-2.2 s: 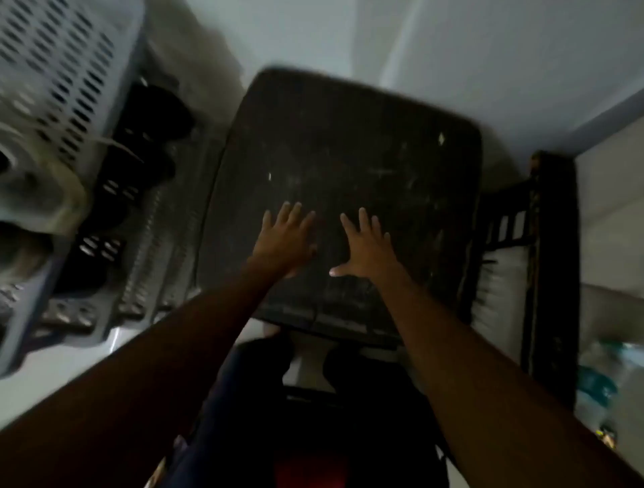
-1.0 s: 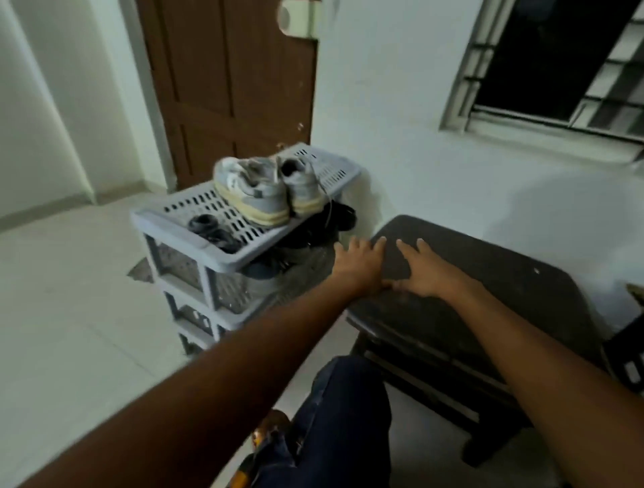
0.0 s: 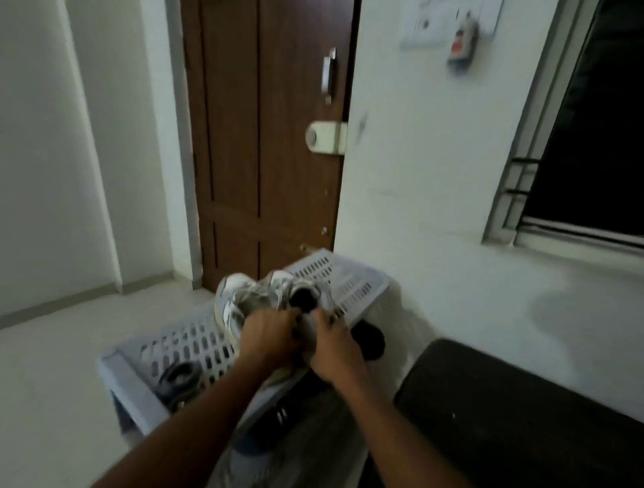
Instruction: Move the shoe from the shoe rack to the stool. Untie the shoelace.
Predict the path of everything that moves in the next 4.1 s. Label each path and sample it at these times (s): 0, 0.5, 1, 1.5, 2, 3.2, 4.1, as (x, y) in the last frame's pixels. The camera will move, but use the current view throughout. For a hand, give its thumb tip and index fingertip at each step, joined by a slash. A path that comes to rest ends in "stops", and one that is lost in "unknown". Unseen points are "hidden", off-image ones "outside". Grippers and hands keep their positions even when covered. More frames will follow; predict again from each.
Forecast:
grey and white sneaker: (302, 300) (504, 406) outside outside outside outside outside
grey and white sneaker: (241, 307) (425, 358) (514, 441) (490, 422) stops
left hand: (304, 329)/(297, 314) (457, 445)/(473, 404) outside/(516, 472) outside outside outside outside
right hand: (308, 345)/(313, 307) outside/(622, 437) outside outside outside outside outside

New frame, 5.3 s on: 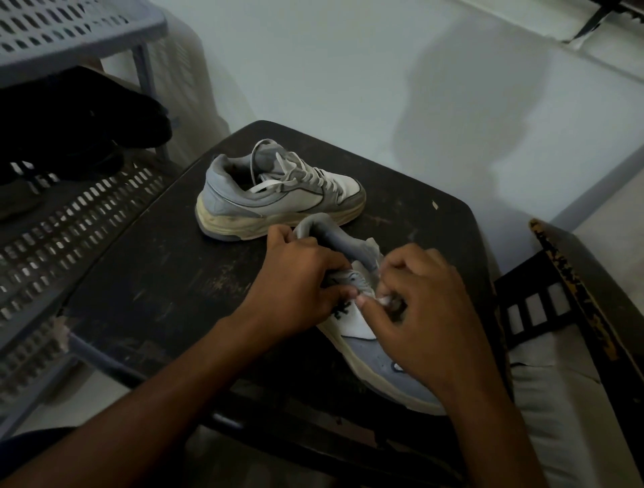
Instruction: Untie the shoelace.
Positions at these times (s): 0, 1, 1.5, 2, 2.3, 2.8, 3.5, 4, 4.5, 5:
grey and white sneaker: (360, 317) (337, 310) (299, 250) (316, 249) (315, 249) (317, 251) (315, 255) (317, 257) (316, 253) (314, 247)
white shoelace: (377, 297) (353, 277) (355, 250) (353, 251) (340, 262) (363, 247) (354, 309) (355, 299) (358, 292) (375, 293)
left hand: (361, 292)/(347, 287) (321, 245)/(356, 257) (295, 193)/(357, 222) (308, 212)/(359, 232) (294, 192)/(359, 224) (321, 218)/(373, 239) (334, 210)/(373, 226) (340, 223)/(367, 248) (330, 214)/(368, 231) (326, 205)/(358, 216)
right hand: (357, 294)/(383, 310) (327, 263)/(337, 249) (354, 277)/(357, 293) (308, 305)/(314, 336) (306, 322)/(322, 333) (330, 262)/(340, 283) (378, 288)/(383, 286) (384, 263)/(378, 302) (359, 307)/(363, 315) (401, 352)/(416, 362)

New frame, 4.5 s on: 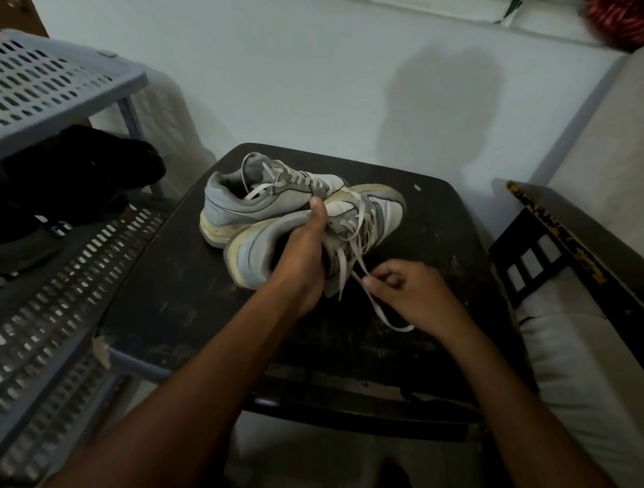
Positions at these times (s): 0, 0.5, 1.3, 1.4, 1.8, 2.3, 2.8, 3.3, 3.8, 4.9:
grey and white sneaker: (314, 238) (312, 234) (325, 246) (321, 243) (317, 239) (324, 250) (324, 251) (320, 249) (322, 246) (278, 213)
white shoelace: (359, 267) (376, 269) (365, 261) (358, 254) (373, 243) (372, 269) (390, 267) (387, 271) (366, 244) (351, 254)
left hand: (319, 200)/(356, 211) (314, 194)/(345, 200) (335, 211)/(365, 233) (335, 207)/(365, 236) (323, 203)/(359, 220) (335, 211)/(374, 233) (336, 211)/(374, 229) (333, 207)/(370, 225) (334, 213)/(365, 225) (277, 192)/(295, 198)
right hand: (362, 280)/(368, 286) (410, 317)/(425, 321) (358, 248)/(368, 270) (352, 243)/(365, 279) (400, 211)/(356, 248) (364, 246)/(372, 242) (429, 217)/(445, 199) (464, 191)/(457, 198) (349, 252)/(353, 250) (392, 250)/(410, 282)

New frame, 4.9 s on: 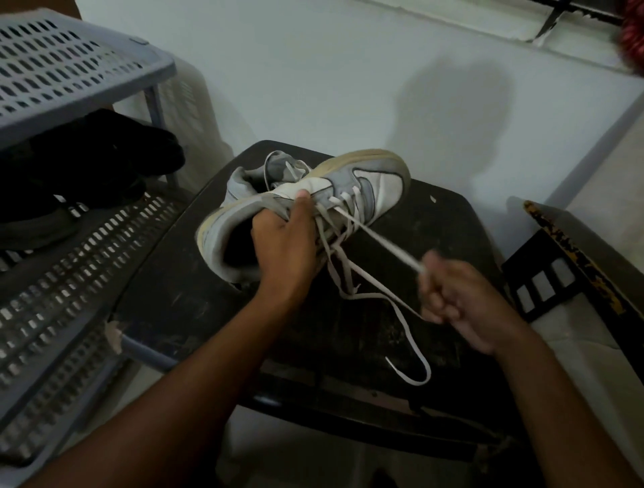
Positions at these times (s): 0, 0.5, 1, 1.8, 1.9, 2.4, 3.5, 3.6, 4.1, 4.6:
grey and white sneaker: (302, 214) (291, 219) (302, 235) (320, 253) (321, 254) (329, 255) stops
white shoelace: (372, 262) (366, 263) (345, 267) (360, 261) (359, 262) (386, 309) (373, 304) (376, 302) (377, 305) (371, 309)
left hand: (304, 193)/(321, 201) (288, 190)/(294, 184) (315, 203)/(323, 204) (336, 220)/(353, 241) (343, 220)/(356, 240) (345, 221)/(364, 252) (357, 228)/(368, 238) (356, 226)/(365, 238) (362, 218)/(356, 226) (361, 228)/(361, 233)
right hand: (416, 262)/(429, 295) (418, 284)/(447, 305) (351, 273)/(352, 274) (352, 262)/(359, 254) (348, 262)/(355, 258) (372, 247)/(358, 271) (369, 258)/(371, 258) (400, 232)/(404, 239) (427, 272)/(420, 265) (353, 276)/(376, 263)

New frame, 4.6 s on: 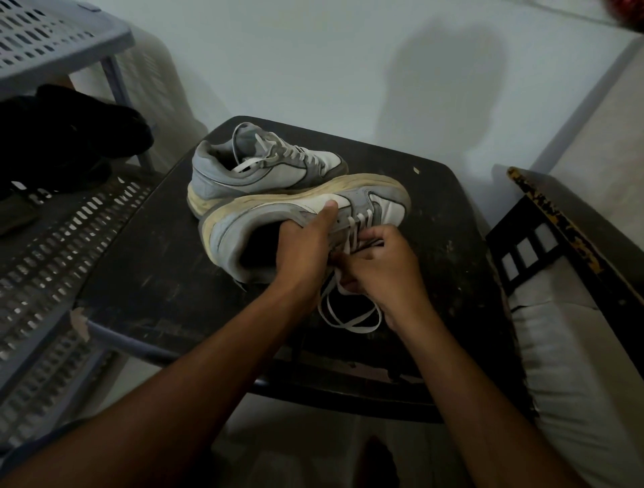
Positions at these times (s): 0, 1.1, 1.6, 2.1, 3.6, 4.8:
grey and white sneaker: (304, 224) (306, 199) (266, 205) (275, 216) (294, 226) (299, 225)
white shoelace: (347, 282) (346, 247) (328, 258) (328, 266) (348, 279) (359, 263)
left hand: (333, 198)/(336, 205) (292, 177)/(290, 180) (273, 178)/(273, 178) (288, 186)/(285, 186) (321, 198)/(326, 211) (315, 195)/(324, 201)
right hand: (327, 249)/(351, 235) (446, 185)/(411, 242) (345, 247)/(347, 241) (327, 241)/(314, 252) (333, 224)/(333, 237) (361, 231)/(331, 270)

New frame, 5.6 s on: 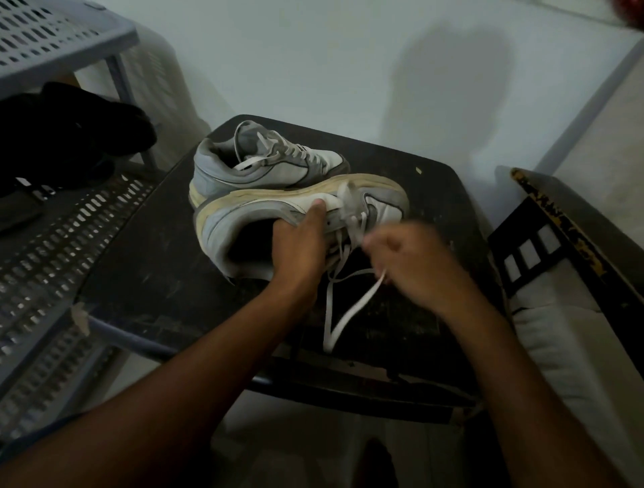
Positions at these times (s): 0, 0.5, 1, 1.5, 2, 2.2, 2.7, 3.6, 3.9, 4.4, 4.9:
grey and white sneaker: (300, 224) (298, 226) (300, 211) (294, 202) (282, 200) (282, 208) (279, 223) (290, 206) (278, 219) (268, 206) (274, 217)
white shoelace: (347, 267) (341, 287) (351, 268) (337, 261) (325, 245) (326, 246) (332, 245) (350, 254) (339, 258) (359, 251) (329, 247)
left hand: (323, 195)/(319, 201) (322, 202)/(338, 211) (308, 175)/(310, 187) (286, 179)/(288, 182) (285, 172)/(281, 170) (287, 178)/(286, 176) (299, 187)/(306, 191) (275, 176)/(277, 173) (283, 187)/(285, 182) (266, 173)/(270, 167) (282, 184)/(283, 179)
right hand: (365, 265)/(377, 285) (336, 206)/(353, 251) (344, 233)/(358, 274) (352, 225)/(332, 246) (325, 231)/(337, 199) (325, 233)/(336, 193) (347, 220)/(326, 233) (405, 204)/(391, 253) (345, 263)/(349, 274) (411, 275)/(417, 288) (326, 248)/(328, 252)

